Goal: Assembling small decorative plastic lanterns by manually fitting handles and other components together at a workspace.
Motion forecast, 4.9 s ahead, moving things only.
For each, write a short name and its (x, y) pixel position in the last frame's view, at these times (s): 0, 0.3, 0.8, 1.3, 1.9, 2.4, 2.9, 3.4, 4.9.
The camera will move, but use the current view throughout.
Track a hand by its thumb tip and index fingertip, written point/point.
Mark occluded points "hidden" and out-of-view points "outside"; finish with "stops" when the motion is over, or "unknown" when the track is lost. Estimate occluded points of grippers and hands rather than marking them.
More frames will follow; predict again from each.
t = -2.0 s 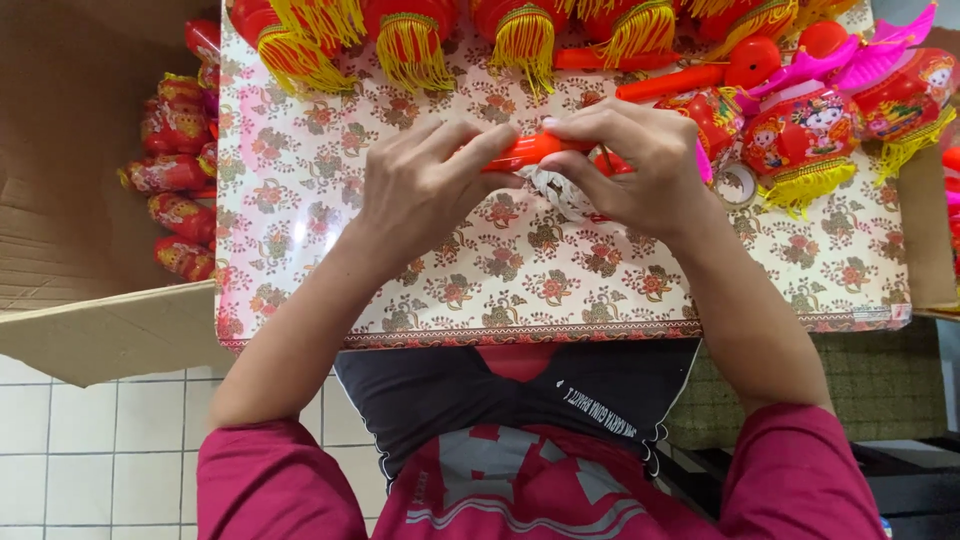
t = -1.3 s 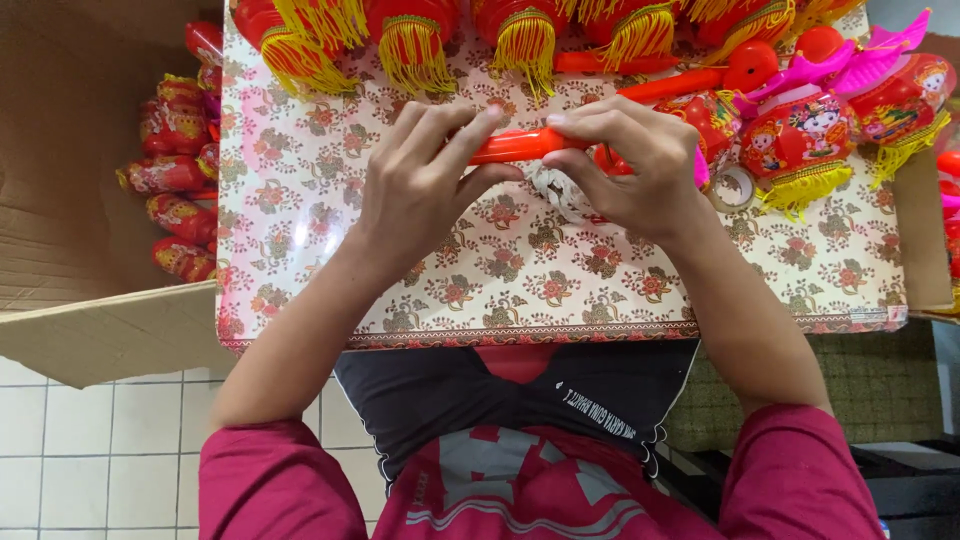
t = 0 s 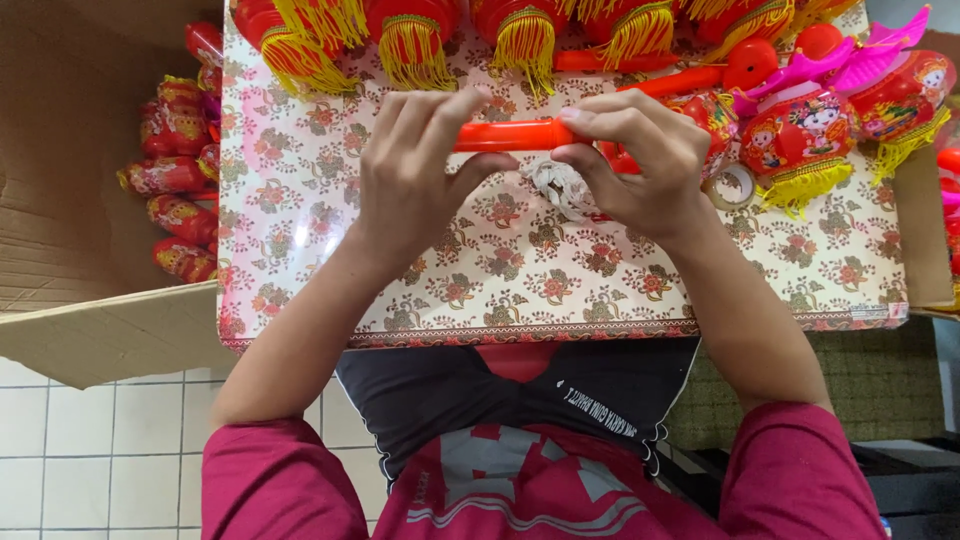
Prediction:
red plastic handle tube: (495, 138) (494, 139) (494, 139) (507, 138) (477, 97) (444, 93) (414, 69) (420, 77) (451, 119)
red lantern with pink roof: (705, 127) (705, 127) (705, 127) (705, 127) (654, 139) (618, 74) (554, 84) (555, 87) (596, 122)
left hand: (518, 163)/(482, 100) (505, 148)/(477, 119) (504, 145)/(490, 125) (502, 151)/(500, 125) (471, 114)/(468, 94) (448, 92)/(451, 67) (417, 85)/(447, 71) (416, 84)/(455, 71) (460, 124)/(454, 95)
right hand: (550, 153)/(571, 123) (537, 162)/(565, 139) (538, 152)/(555, 128) (532, 157)/(551, 110) (638, 208)/(637, 58) (626, 129)/(666, 40) (600, 117)/(579, 44) (596, 122)/(568, 51) (603, 159)/(612, 63)

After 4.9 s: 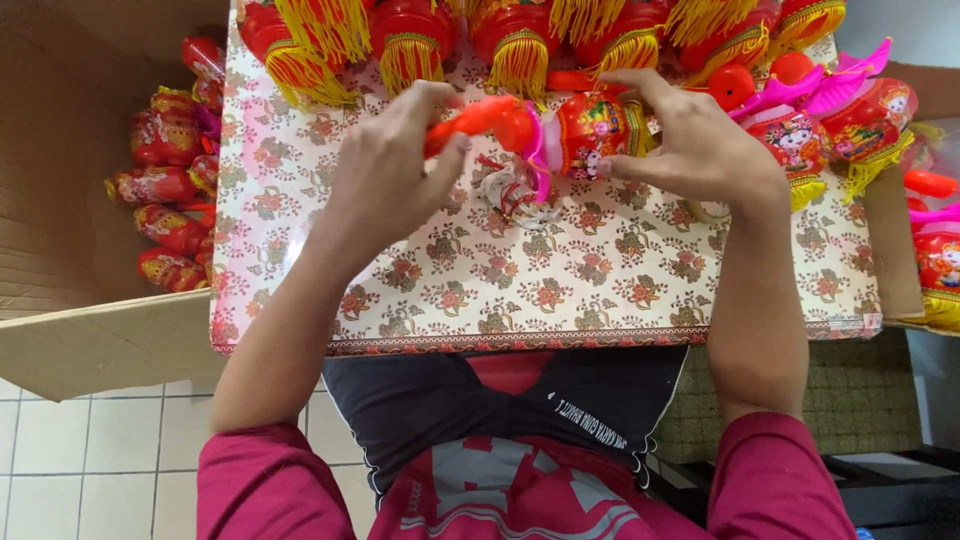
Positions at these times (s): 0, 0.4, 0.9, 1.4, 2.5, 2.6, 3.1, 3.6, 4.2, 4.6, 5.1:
red plastic handle tube: (453, 131) (515, 173) (509, 173) (496, 169) (493, 174) (502, 182) (495, 188) (484, 194) (511, 186) (496, 194) (487, 149)
red lantern with pink roof: (588, 138) (608, 142) (620, 130) stops
small blue battery: hidden hidden hidden hidden hidden hidden (504, 176) (659, 138) (706, 193) (714, 196) (714, 196)
left hand: (462, 135)/(456, 108) (519, 181)/(505, 162) (515, 187)/(499, 159) (519, 186)/(516, 148) (516, 186)/(517, 172) (510, 193)/(516, 204) (513, 176)/(515, 186) (493, 165)/(497, 174) (510, 182)/(524, 180) (559, 217)/(564, 223) (520, 154)/(480, 127)
right hand: (596, 171)/(604, 83) (587, 119)/(579, 95) (517, 190)/(525, 148) (520, 188)/(527, 143) (509, 188)/(514, 172) (515, 194)/(504, 185) (507, 194)/(512, 134) (709, 138)/(712, 112) (692, 212)/(710, 200) (571, 239)/(541, 221) (698, 188)/(717, 184)

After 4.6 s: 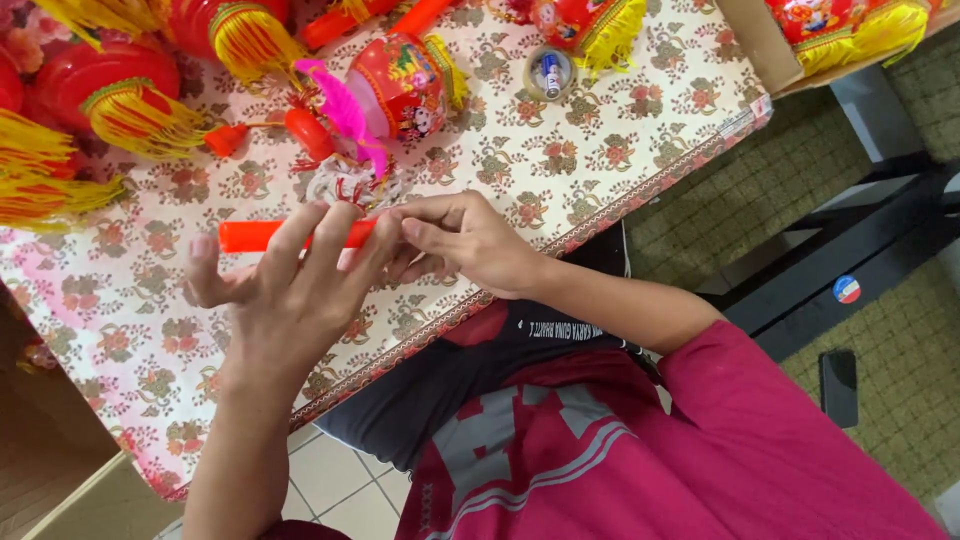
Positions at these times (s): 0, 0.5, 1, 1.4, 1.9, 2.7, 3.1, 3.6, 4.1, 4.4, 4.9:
red plastic handle tube: (293, 235) (234, 206) (145, 202) (229, 150) (225, 229) (240, 224) (260, 230) (250, 203) (236, 214) (240, 188) (232, 188)
small blue battery: hidden (550, 82) (534, 95) (552, 74) stops
left hand: (377, 217)/(382, 222) (275, 188)/(208, 186) (188, 158)/(172, 235) (195, 177)/(192, 142) (256, 199)/(216, 173) (276, 219)/(264, 191) (250, 208)/(276, 203) (245, 205)/(262, 175) (288, 215)/(255, 176) (240, 197)/(204, 156) (221, 193)/(218, 185)
right hand: (404, 230)/(371, 222) (508, 92)/(526, 73) (437, 110)/(444, 80) (224, 214)/(237, 192) (267, 197)/(251, 159) (269, 197)/(255, 188) (275, 213)/(278, 224) (273, 200)/(249, 186) (280, 200)/(267, 170) (279, 176)/(265, 148) (283, 174)/(272, 145)

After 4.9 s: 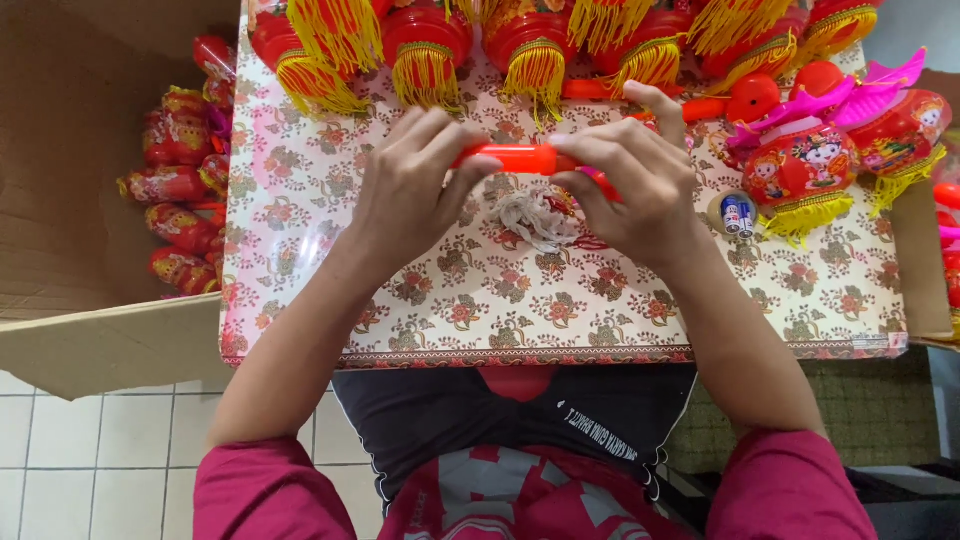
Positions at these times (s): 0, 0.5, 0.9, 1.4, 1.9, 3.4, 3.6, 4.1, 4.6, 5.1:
red plastic handle tube: (502, 158) (506, 164) (502, 160) (516, 170) (484, 131) (448, 161) (433, 145) (449, 160) (463, 153) (448, 129)
red lantern with pink roof: (638, 153) (638, 153) (638, 153) (638, 153) (642, 157) (510, 142) (517, 164) (534, 159) (553, 172) (557, 171)
crumpled white cloth: (535, 219) (535, 219) (535, 219) (535, 219) (535, 219) (550, 174) (599, 136) (586, 157) (662, 187) (604, 168)
left hand: (494, 157)/(483, 150) (506, 161)/(494, 143) (503, 169)/(505, 140) (521, 175)/(511, 153) (486, 158)/(476, 163) (516, 172)/(499, 154) (527, 195)/(488, 147) (532, 191)/(497, 160) (508, 186)/(489, 145) (521, 207)/(494, 149)
right hand: (546, 169)/(559, 147) (554, 171)/(566, 147) (546, 165)/(557, 141) (552, 168)/(570, 158) (617, 224)/(612, 104) (544, 205)/(516, 149) (580, 192)/(612, 101) (575, 213)/(604, 119) (714, 183)/(687, 178) (616, 179)/(600, 106)

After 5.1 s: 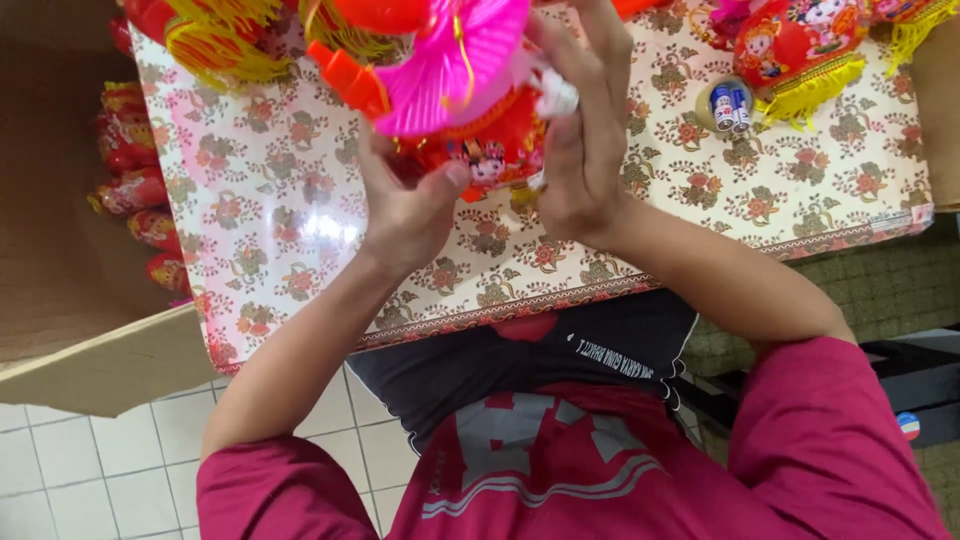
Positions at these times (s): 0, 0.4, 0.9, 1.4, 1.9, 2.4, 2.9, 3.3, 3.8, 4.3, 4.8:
red plastic handle tube: (360, 87) (376, 140) (367, 94) (348, 85) (329, 77) (385, 146) (402, 161) (366, 156) (406, 201) (456, 255) (415, 194)
red lantern with pink roof: (480, 123) (480, 109) (499, 102) (498, 95) (465, 114) (507, 114) (499, 127) (516, 91) (531, 158) (548, 163) (545, 147)
crumpled white cloth: (555, 98) (565, 68) (576, 35) (645, 15) (529, 139) (561, 32) (537, 102) outside (551, 91) (539, 72) (534, 46)
left hand: (467, 164)/(425, 98) (491, 174)/(449, 128) (478, 176)/(430, 100) (389, 99)/(425, 93) (495, 163)/(451, 128) (521, 210)/(451, 47) (516, 178)/(459, 133) (491, 161)/(423, 118) (516, 202)/(511, 119) (515, 228)/(495, 216) (515, 219)/(477, 171)
right hand: (566, 111)/(532, 18) (557, 97)/outside (597, 67)/(541, 46) (690, 8)/outside (500, 127)/(501, 58) (581, 50)/outside (552, 121)/(496, 41) (604, 16)/(525, 2) (558, 153)/(492, 58) (560, 76)/(471, 47) (535, 59)/(489, 38)

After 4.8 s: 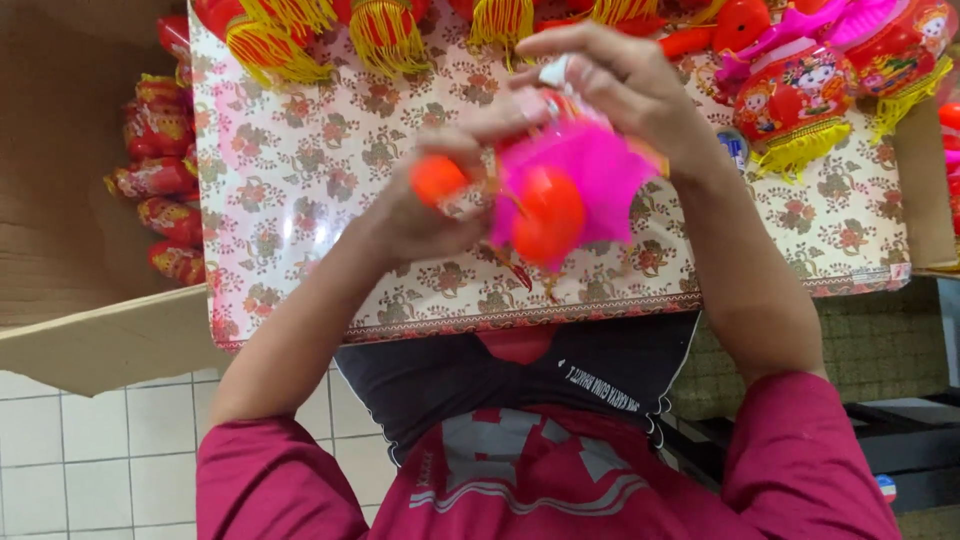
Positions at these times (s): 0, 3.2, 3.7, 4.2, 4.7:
crumpled white cloth: (557, 71) (492, 137) (512, 141) (531, 145) (551, 148)

